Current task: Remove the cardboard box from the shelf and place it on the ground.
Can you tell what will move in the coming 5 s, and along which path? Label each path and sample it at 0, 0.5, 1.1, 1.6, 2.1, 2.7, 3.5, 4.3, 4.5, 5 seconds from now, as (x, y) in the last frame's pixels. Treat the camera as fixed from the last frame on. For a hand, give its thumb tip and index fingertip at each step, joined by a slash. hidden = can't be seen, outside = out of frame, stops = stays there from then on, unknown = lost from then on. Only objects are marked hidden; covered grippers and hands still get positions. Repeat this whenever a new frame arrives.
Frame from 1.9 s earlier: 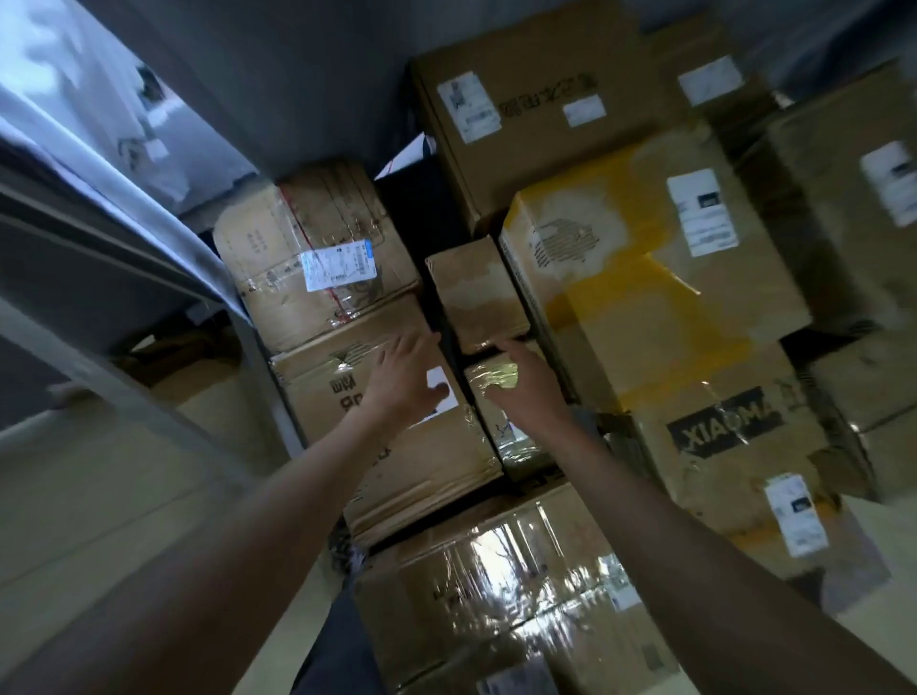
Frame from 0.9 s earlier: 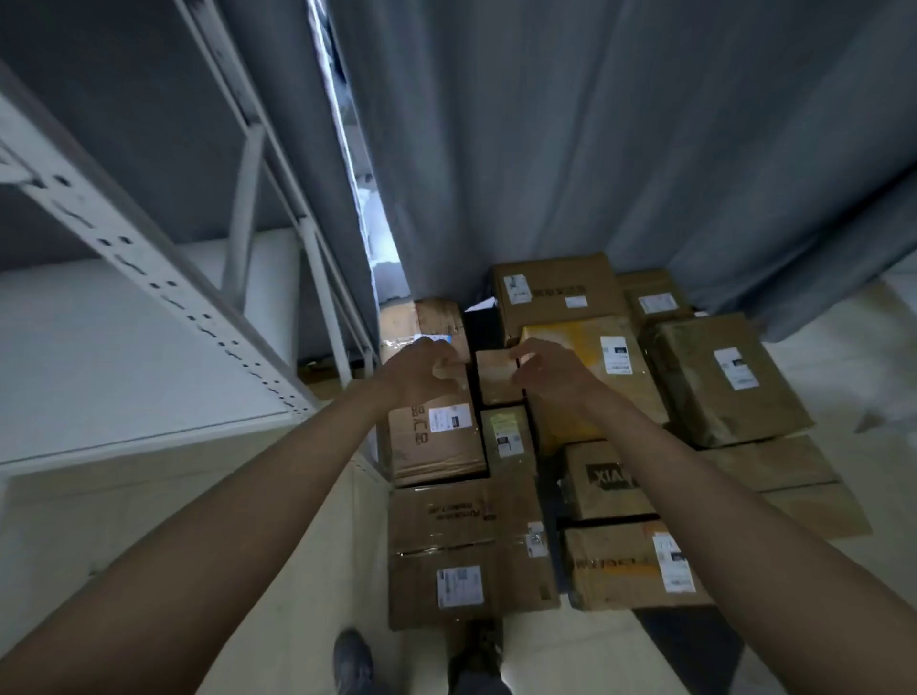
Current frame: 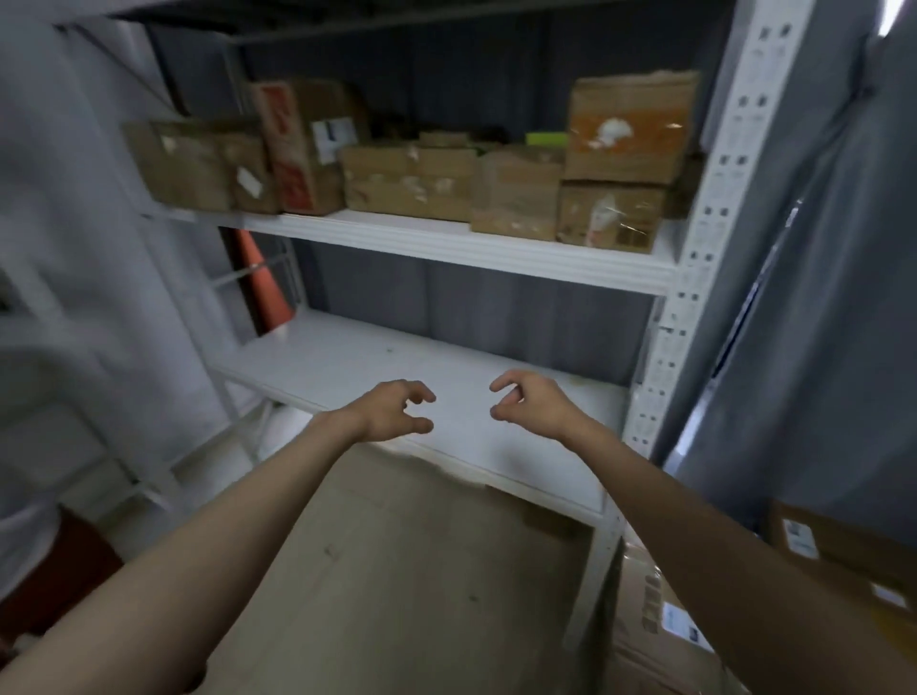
cardboard box with red printed side: (308, 146) (308, 146) (308, 146) (305, 140) (294, 143) (249, 160) (422, 268) outside outside outside
left hand: (431, 425)/(433, 400) (318, 317)/(320, 295) (306, 196)/(284, 174) (312, 126)/(245, 97) (303, 124)/(235, 96) (235, 131)/(152, 106) (352, 212)/(332, 188) (858, 337)/(810, 307) outside/(916, 360) outside
right hand: (494, 411)/(492, 393) (371, 279)/(371, 266) (343, 203)/(347, 190) (333, 187)/(339, 171) (335, 192)/(345, 178) (314, 208)/(331, 192) (481, 264)/(521, 252) outside outside outside

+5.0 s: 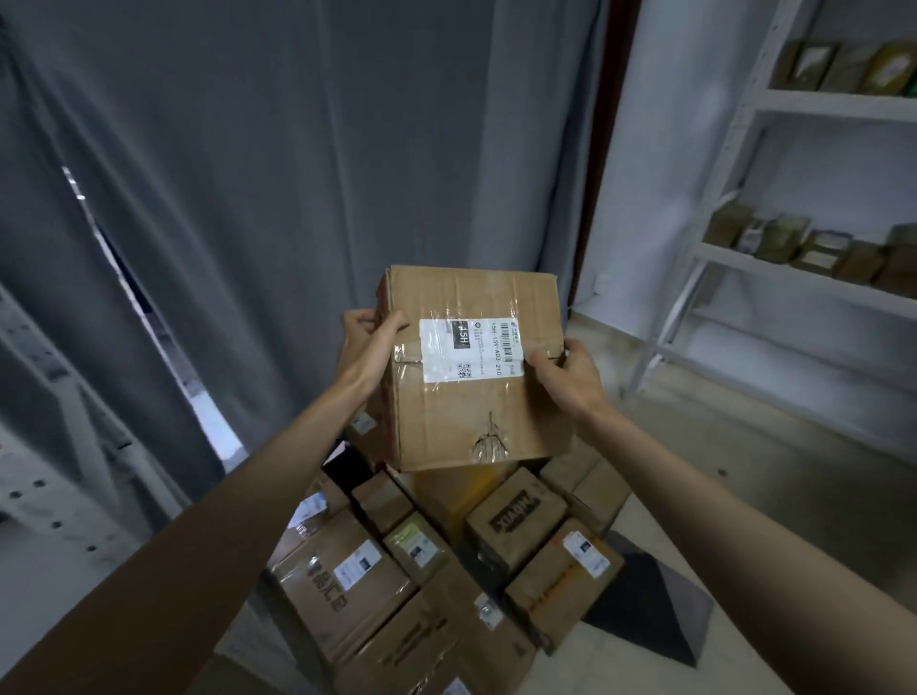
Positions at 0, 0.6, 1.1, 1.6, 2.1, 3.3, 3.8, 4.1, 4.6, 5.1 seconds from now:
cardboard box with red printed side: (476, 367) (470, 376) (531, 390) (568, 440) (610, 423) stops
left hand: (407, 312)/(383, 317) (423, 324)/(410, 339) (492, 357)/(489, 367) (546, 430)/(539, 431) (594, 416)/(581, 411) (537, 406)/(530, 406) (432, 410)/(428, 406) (348, 406)/(341, 401) (80, 456)/(82, 435) outside
right hand: (528, 348)/(549, 343) (514, 361)/(538, 366) (564, 381)/(576, 393) (588, 445)/(602, 457) (623, 437)/(638, 450) (561, 404)/(560, 404) (475, 395)/(475, 396) (401, 371)/(401, 377) (198, 388)/(179, 381) outside

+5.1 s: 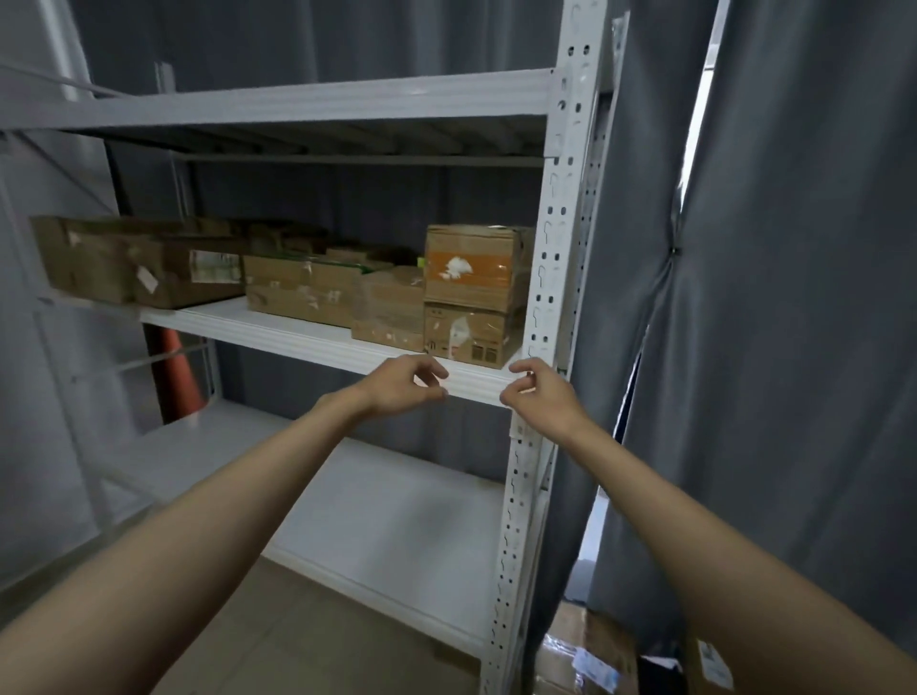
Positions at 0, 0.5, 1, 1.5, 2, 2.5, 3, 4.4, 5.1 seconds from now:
cardboard box with orange tape and 2-2-2 label: (477, 267) (477, 267) (469, 263) (464, 255) (437, 219) (481, 276) (672, 370) (725, 610) (683, 659)
left hand: (447, 392)/(446, 377) (422, 299)/(404, 265) (453, 271)/(427, 244) (444, 271)/(420, 237) (417, 305)/(408, 258) (446, 366)/(428, 303) (601, 472)/(580, 381) (708, 597)/(705, 611) unknown
right hand: (503, 389)/(508, 367) (464, 297)/(492, 272) (465, 281)/(504, 253) (463, 289)/(510, 259) (446, 304)/(488, 247) (483, 373)/(544, 310) (652, 498)/(744, 452) (714, 646)/(743, 645) (647, 675)/(658, 682)

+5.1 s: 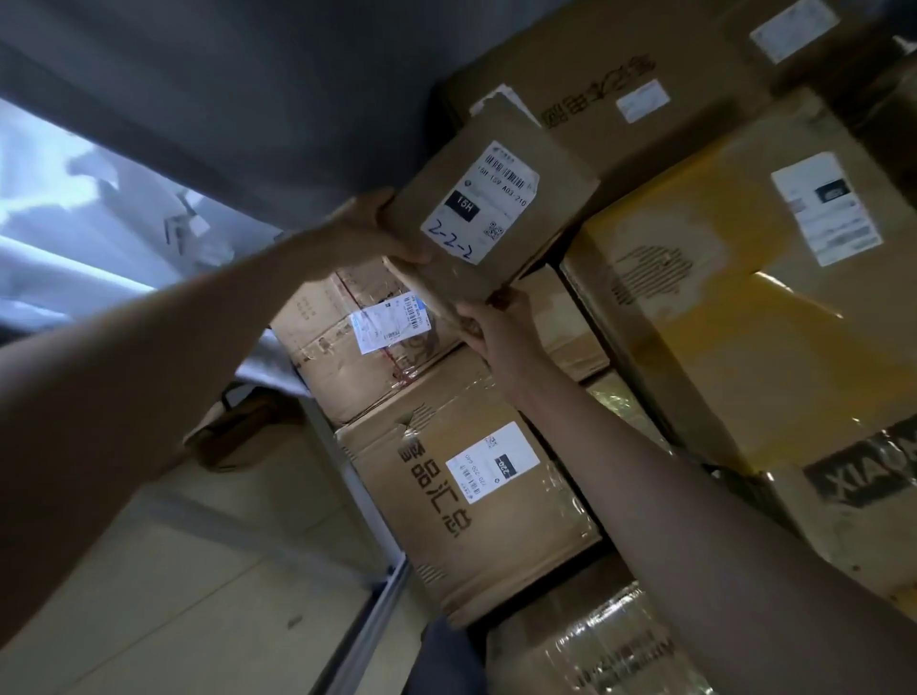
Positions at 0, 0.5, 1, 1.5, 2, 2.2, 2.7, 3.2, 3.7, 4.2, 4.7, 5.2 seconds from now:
cardboard box with orange tape and 2-2-2 label: (487, 208) (456, 233) (463, 244) stops
right hand: (459, 319)/(478, 300) (442, 327)/(466, 311) (624, 357)/(619, 343) unknown

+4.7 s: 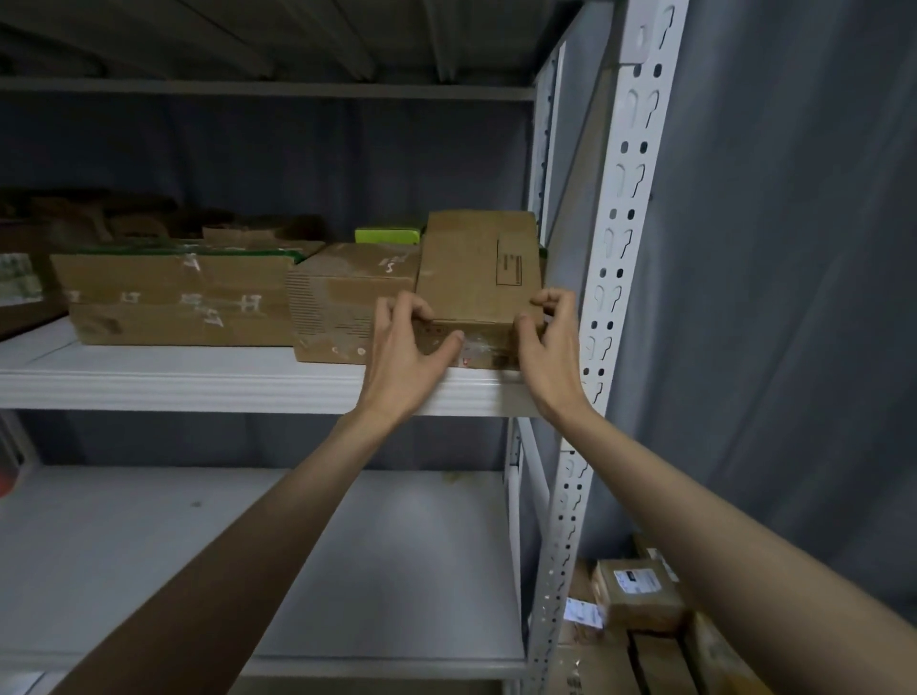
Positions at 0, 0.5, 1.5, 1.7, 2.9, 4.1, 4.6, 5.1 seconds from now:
small cardboard box with black print and torn white label: (480, 284) (486, 299) (722, 530) (814, 565) outside outside outside outside
left hand: (461, 333)/(431, 312) (482, 350)/(435, 318) (745, 610)/(598, 504) (842, 655)/(691, 536) outside outside outside outside
right hand: (526, 316)/(532, 299) (521, 345)/(542, 312) (777, 592)/(786, 516) (883, 643)/(892, 574) outside outside outside outside

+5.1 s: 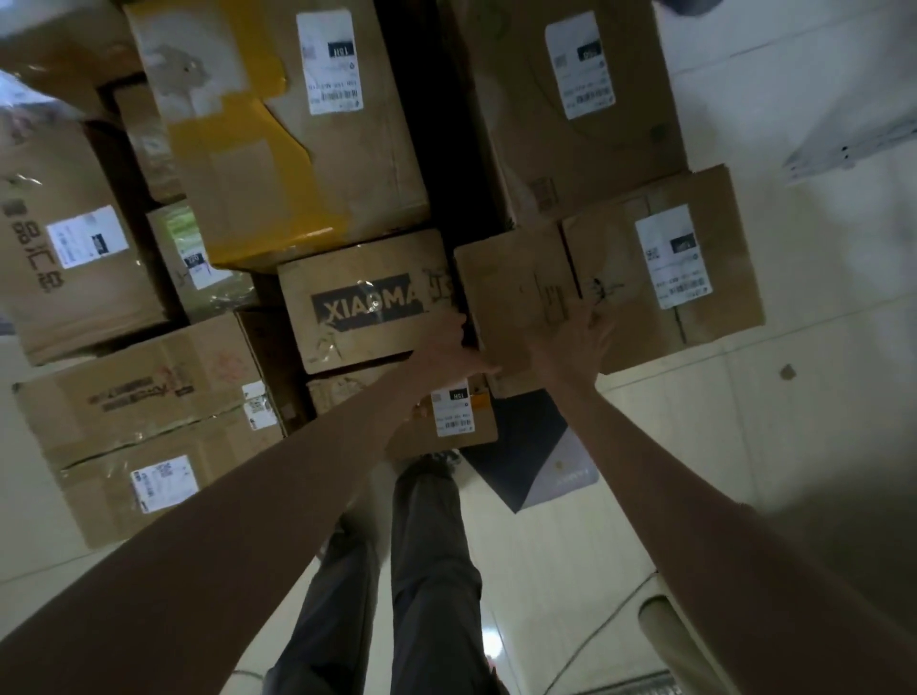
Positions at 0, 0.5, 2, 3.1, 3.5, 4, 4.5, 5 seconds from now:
small cardboard box with black print and torn white label: (519, 304) (496, 388) hidden hidden hidden hidden hidden hidden
left hand: (500, 369)/(481, 327) (252, 351)/(239, 290) unknown
right hand: (529, 334)/(575, 301) (354, 322)/(362, 311) unknown

